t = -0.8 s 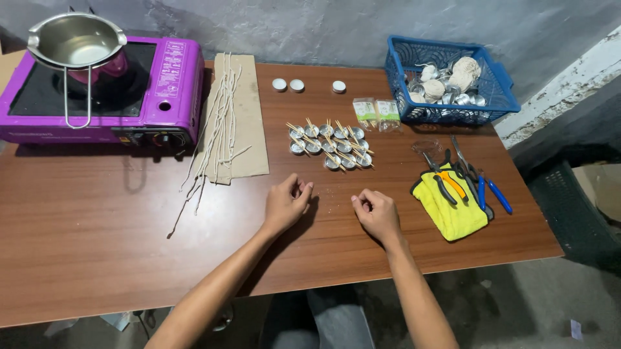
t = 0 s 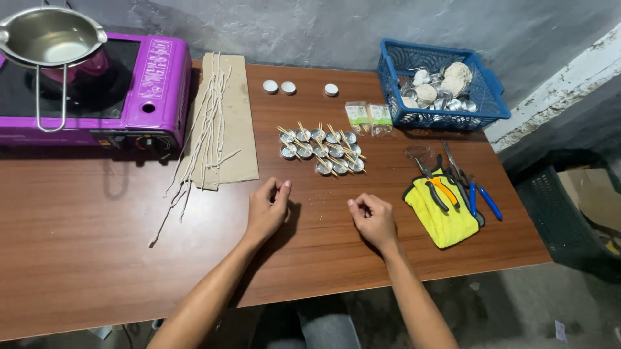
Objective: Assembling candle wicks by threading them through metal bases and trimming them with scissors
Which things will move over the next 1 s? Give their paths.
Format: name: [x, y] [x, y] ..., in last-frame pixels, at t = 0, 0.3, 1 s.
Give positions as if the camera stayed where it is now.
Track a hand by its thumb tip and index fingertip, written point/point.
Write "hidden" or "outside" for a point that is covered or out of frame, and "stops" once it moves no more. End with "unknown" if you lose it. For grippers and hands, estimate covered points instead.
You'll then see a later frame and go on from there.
right hand: [351, 203]/[355, 211] [447, 169]/[434, 182] [453, 169]/[452, 181]

